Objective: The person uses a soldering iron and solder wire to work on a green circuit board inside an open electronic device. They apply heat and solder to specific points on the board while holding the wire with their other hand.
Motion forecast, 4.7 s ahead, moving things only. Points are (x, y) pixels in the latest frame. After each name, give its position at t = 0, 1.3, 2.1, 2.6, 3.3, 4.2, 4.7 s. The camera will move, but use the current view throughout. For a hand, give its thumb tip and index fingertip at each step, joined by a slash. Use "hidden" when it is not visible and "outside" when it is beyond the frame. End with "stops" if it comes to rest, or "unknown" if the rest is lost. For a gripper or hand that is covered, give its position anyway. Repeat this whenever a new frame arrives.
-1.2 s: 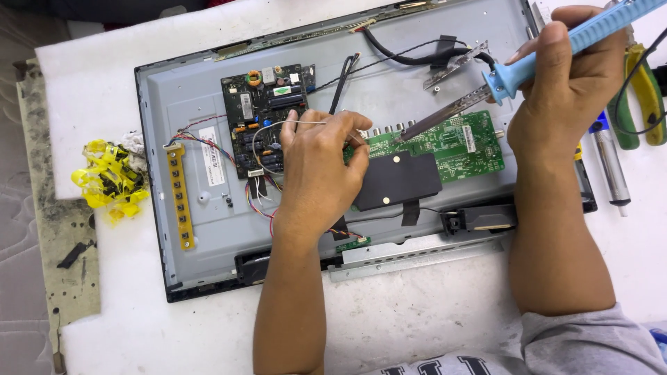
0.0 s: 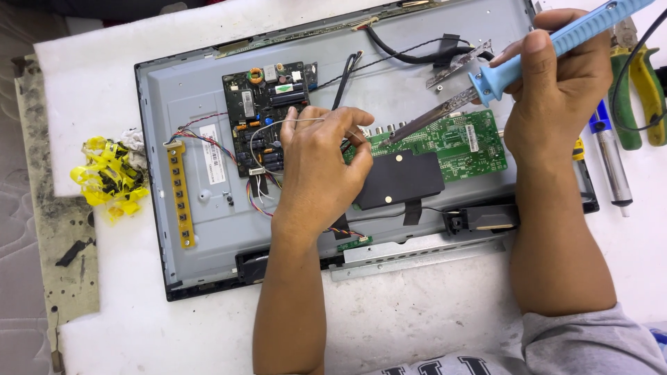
blue soldering iron: (499, 79) (485, 83) (489, 79) (490, 78) (494, 78) (476, 87) (471, 89)
thin silver solder wire: (295, 120) (287, 121) (292, 120) (293, 120) (281, 121) (278, 124) (272, 123)
left hand: (361, 146)/(371, 125) (352, 148)/(362, 127) (357, 141)/(364, 121) (362, 138)/(368, 118) (343, 135)/(347, 116) (343, 142)/(349, 120) (330, 140)/(335, 119)
right hand: (539, 33)/(540, 27) (522, 39)/(526, 28) (531, 37)/(536, 27) (532, 36)/(535, 28) (537, 34)/(540, 26) (513, 55)/(524, 42) (508, 57)/(519, 44)

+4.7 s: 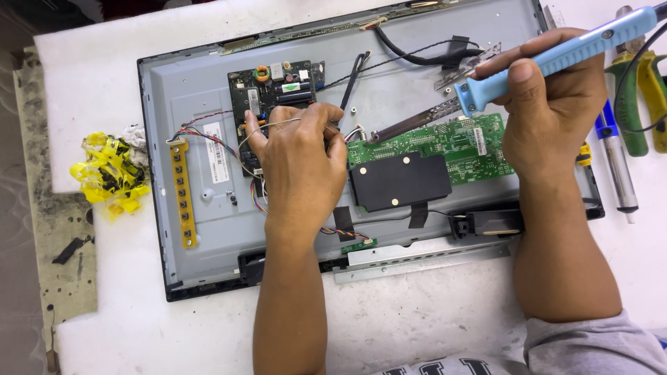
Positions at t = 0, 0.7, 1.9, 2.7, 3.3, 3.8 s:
right hand: (520, 61)/(531, 48) (522, 69)/(529, 53) (513, 68)/(526, 53) (517, 71)/(531, 54) (505, 75)/(514, 56) (512, 70)/(521, 52)

